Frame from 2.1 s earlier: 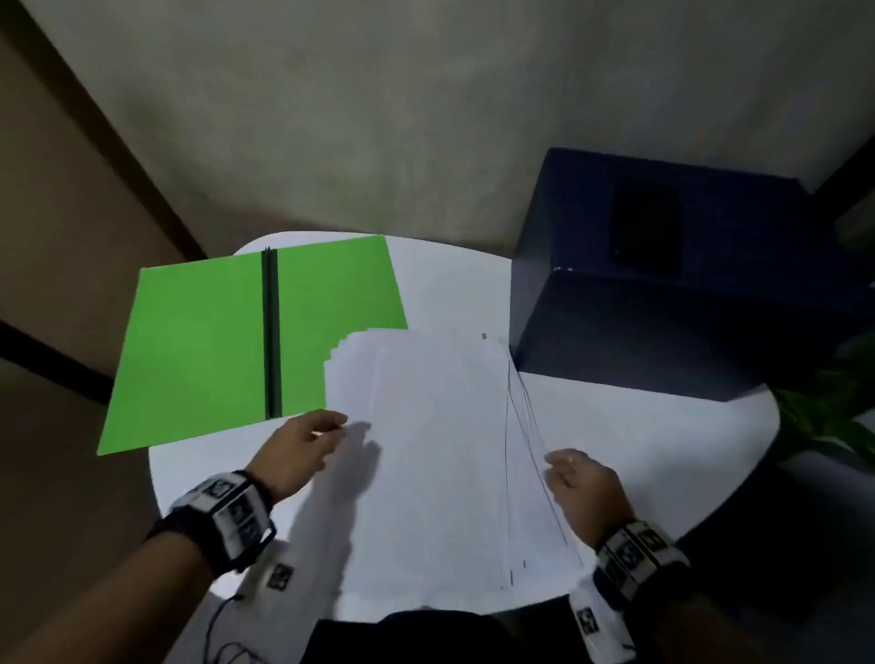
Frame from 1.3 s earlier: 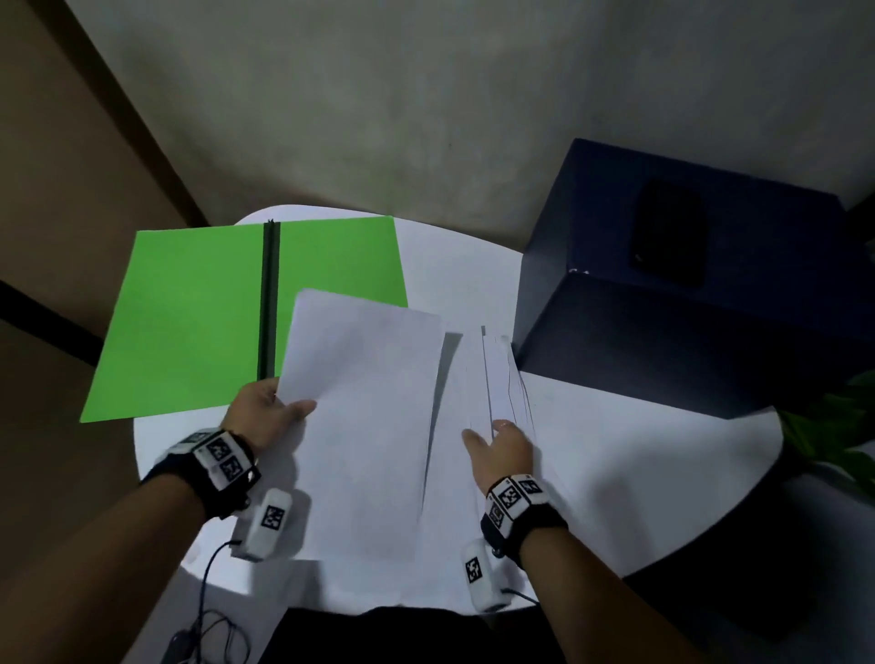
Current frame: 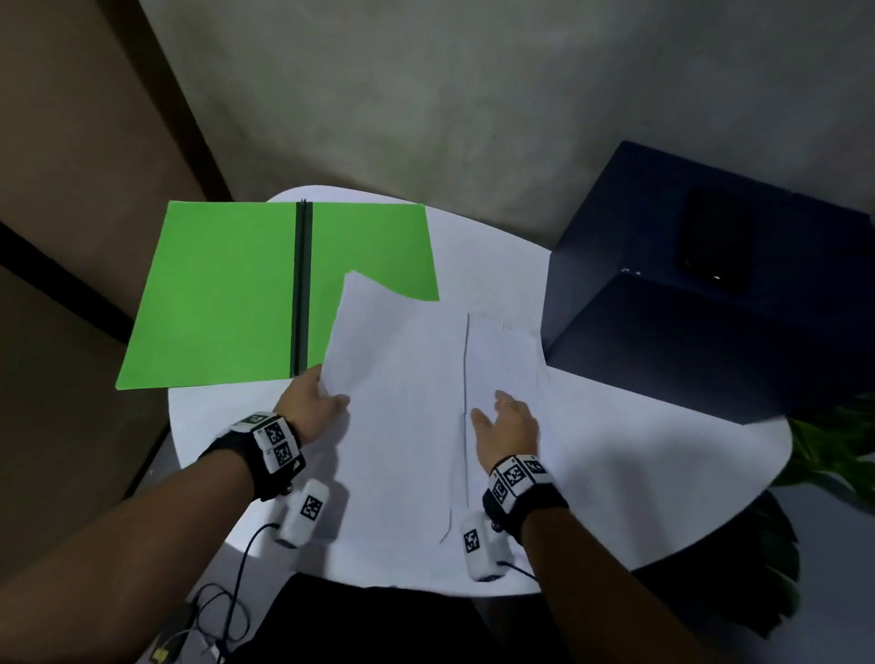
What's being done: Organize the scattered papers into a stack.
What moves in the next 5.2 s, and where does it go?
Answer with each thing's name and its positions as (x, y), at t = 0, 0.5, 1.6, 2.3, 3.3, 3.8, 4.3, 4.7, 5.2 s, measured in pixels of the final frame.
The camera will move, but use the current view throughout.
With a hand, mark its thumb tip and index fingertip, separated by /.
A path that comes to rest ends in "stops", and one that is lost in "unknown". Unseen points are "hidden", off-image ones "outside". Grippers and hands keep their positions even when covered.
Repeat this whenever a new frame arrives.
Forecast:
stack of white papers: (403, 424) (365, 397) (427, 399) (425, 415) (353, 381) (378, 407) (395, 404) (346, 374) (353, 388)
left hand: (350, 395)/(345, 378) (312, 388)/(314, 369) (317, 348)/(329, 368) (394, 399)/(353, 380) (297, 383)/(286, 359) (341, 392)/(330, 384) (334, 395)/(321, 365) (278, 383)/(274, 355) (285, 389)/(282, 358)
right hand: (475, 410)/(498, 394) (495, 427)/(524, 412) (519, 384)/(526, 372) (506, 427)/(524, 407) (509, 415)/(526, 398) (572, 351)/(577, 343) (501, 411)/(524, 399) (472, 440)/(545, 419) (481, 442)/(532, 431)

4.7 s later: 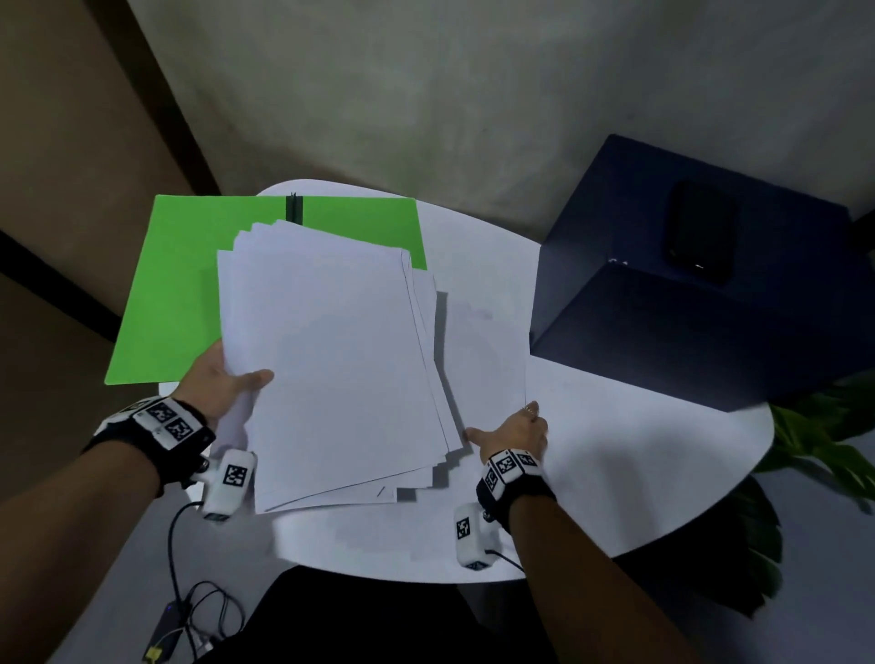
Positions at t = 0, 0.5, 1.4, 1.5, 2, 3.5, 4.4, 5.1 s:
stack of white papers: (339, 367) (345, 381) (368, 398) (366, 403) (400, 407) (330, 379) (393, 413) (386, 250)
left hand: (271, 376)/(267, 348) (278, 382)/(274, 350) (317, 393)/(310, 361) (327, 396)/(317, 361) (327, 382)/(310, 380) (273, 378)/(266, 345) (321, 352)/(310, 374) (289, 297)/(283, 258)
right hand: (465, 430)/(537, 409) (474, 432)/(524, 420) (594, 315)/(618, 292) (584, 310)/(608, 281) (482, 421)/(500, 405) (475, 411)/(501, 399) (459, 401)/(483, 380) (476, 315)/(491, 312)

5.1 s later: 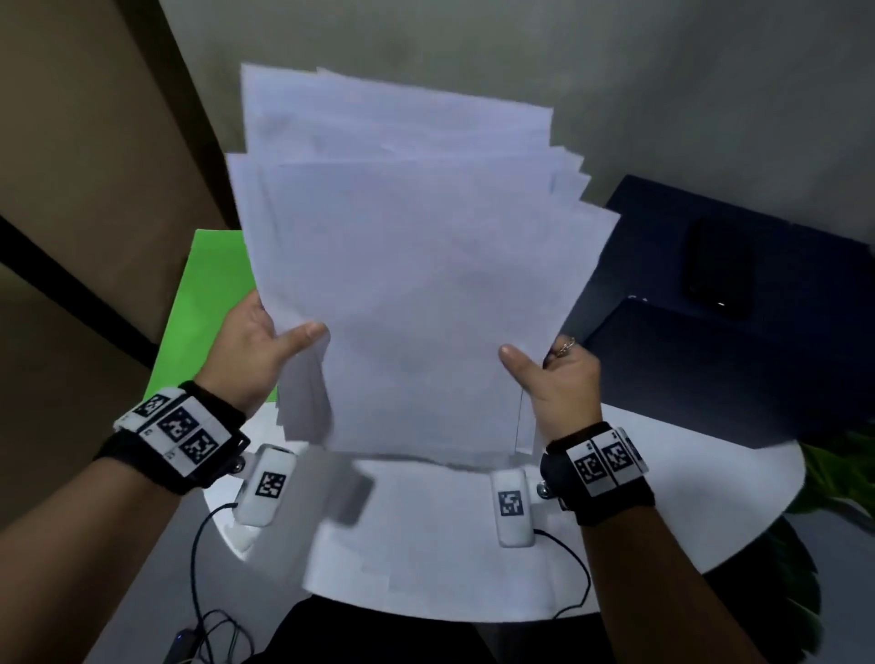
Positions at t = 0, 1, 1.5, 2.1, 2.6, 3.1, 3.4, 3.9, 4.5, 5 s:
stack of white papers: (414, 288) (427, 312) (407, 339) (367, 394) (362, 402) (370, 445) (351, 448) (381, 432) (375, 448) (370, 457)
left hand: (322, 330)/(317, 294) (374, 326)/(360, 295) (349, 352)/(343, 327) (310, 395)/(298, 394) (304, 392)/(282, 406) (325, 431)/(300, 438) (313, 432)/(297, 426) (262, 368)/(294, 399) (308, 423)/(291, 400) (310, 424)/(276, 400)
right hand: (499, 350)/(514, 347) (502, 330)/(523, 305) (494, 377)/(522, 364) (501, 472)/(527, 446) (496, 470)/(546, 438) (591, 352)/(605, 340) (535, 378)/(545, 363) (436, 407)/(465, 387) (435, 380)/(464, 355) (440, 331)/(449, 307)

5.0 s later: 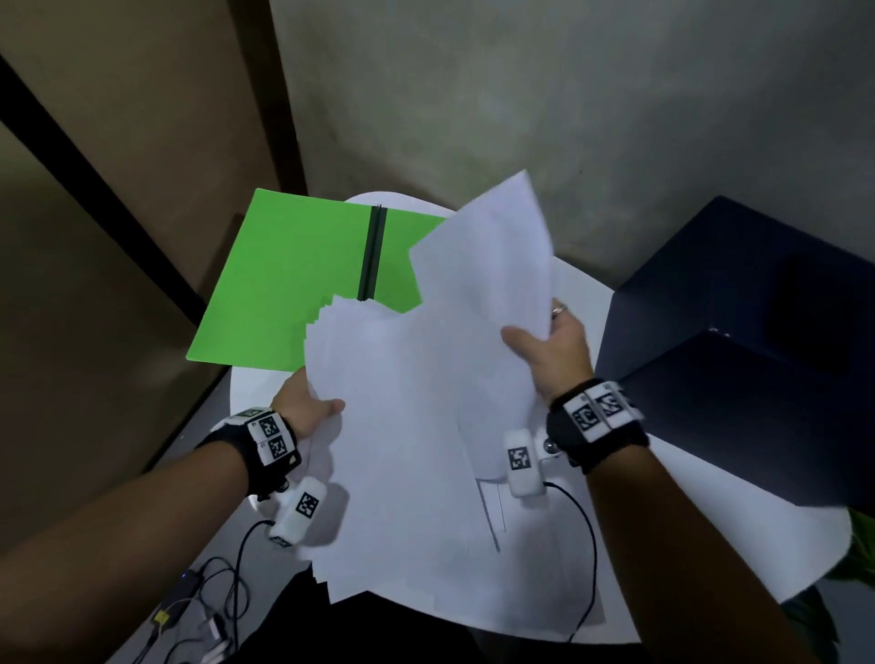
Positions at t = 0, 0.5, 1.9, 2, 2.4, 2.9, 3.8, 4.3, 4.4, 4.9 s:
stack of white papers: (399, 445) (397, 442) (399, 439) (393, 443) (398, 438) (395, 436) (418, 445) (399, 445) stops
left hand: (346, 402)/(315, 372) (327, 358)/(313, 374) (329, 350)/(318, 366) (357, 357)/(330, 372) (355, 398)/(325, 375) (346, 398)/(318, 373) (365, 399)/(334, 375) (348, 401)/(315, 381) stops
right hand: (500, 332)/(514, 309) (456, 405)/(498, 404) (458, 418)/(479, 417) (466, 418)/(494, 412) (543, 470)/(587, 471) (676, 392)/(691, 394) (533, 479)/(598, 490) (503, 460)/(547, 468) (508, 462)/(559, 459) (509, 457)/(525, 466)

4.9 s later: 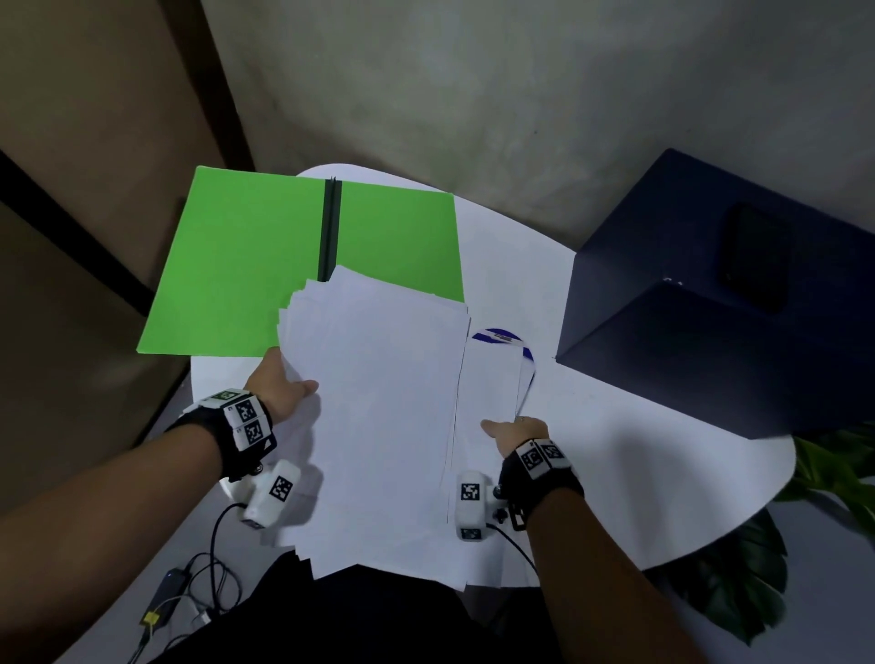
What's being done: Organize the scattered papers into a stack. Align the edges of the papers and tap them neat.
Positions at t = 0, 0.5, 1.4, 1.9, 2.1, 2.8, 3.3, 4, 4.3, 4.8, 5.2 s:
stack of white papers: (376, 418) (404, 430) (435, 403) (506, 259) (494, 318) (489, 326) (496, 323) (519, 295) (496, 320) (506, 319) (517, 319)
left hand: (315, 381)/(283, 368) (343, 385)/(317, 359) (396, 368)/(371, 357) (397, 263)/(401, 244) (415, 293)/(394, 245) (441, 311)/(420, 263) (421, 294)/(420, 275) (455, 271)/(439, 237) (454, 296)/(432, 275) (452, 208)/(422, 191) (446, 190)/(447, 192)
right hand: (483, 421)/(500, 428) (634, 287)/(642, 291) (479, 388)/(512, 362) (576, 319)/(588, 307) (566, 343)/(594, 309) (611, 295)/(620, 285) (599, 315)/(657, 291) (608, 320)/(651, 312) (546, 329)/(565, 312) (612, 291)/(636, 277) (637, 287)/(641, 277)

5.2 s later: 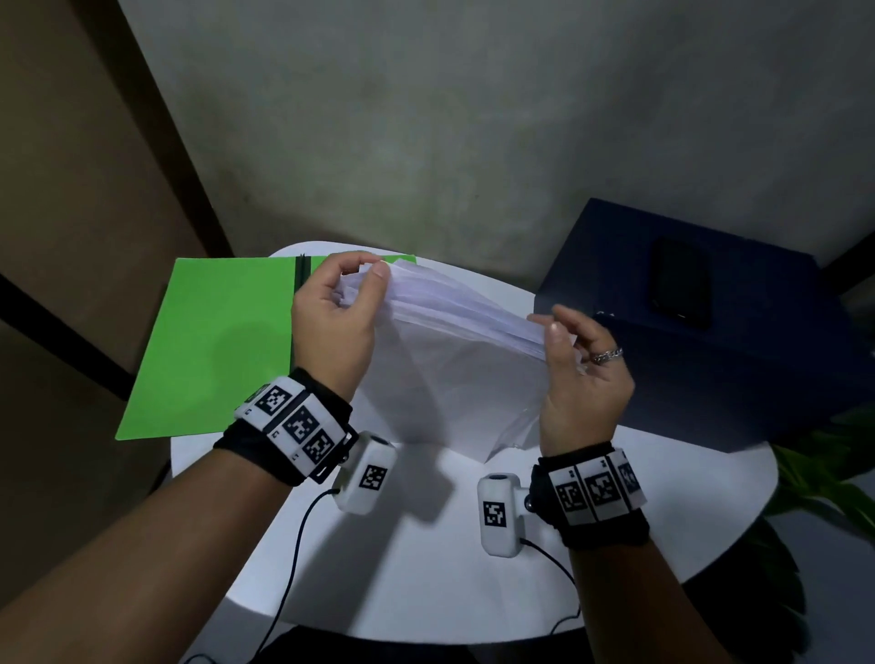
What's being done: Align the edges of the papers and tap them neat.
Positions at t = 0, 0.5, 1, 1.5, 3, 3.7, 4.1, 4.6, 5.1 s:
left hand: (378, 264)/(379, 266) (371, 257)/(375, 264) (401, 347)/(378, 303) (397, 339)/(385, 312) (409, 363)/(372, 326) (391, 254)/(386, 256) (373, 255)/(382, 246) (356, 246)/(379, 249) (351, 212)/(375, 240)
right hand: (554, 326)/(555, 318) (505, 364)/(584, 313) (517, 362)/(553, 330) (570, 339)/(579, 324) (501, 382)/(539, 346) (551, 322)/(553, 313) (555, 324)/(549, 312) (557, 329)/(553, 318) (495, 351)/(526, 319)

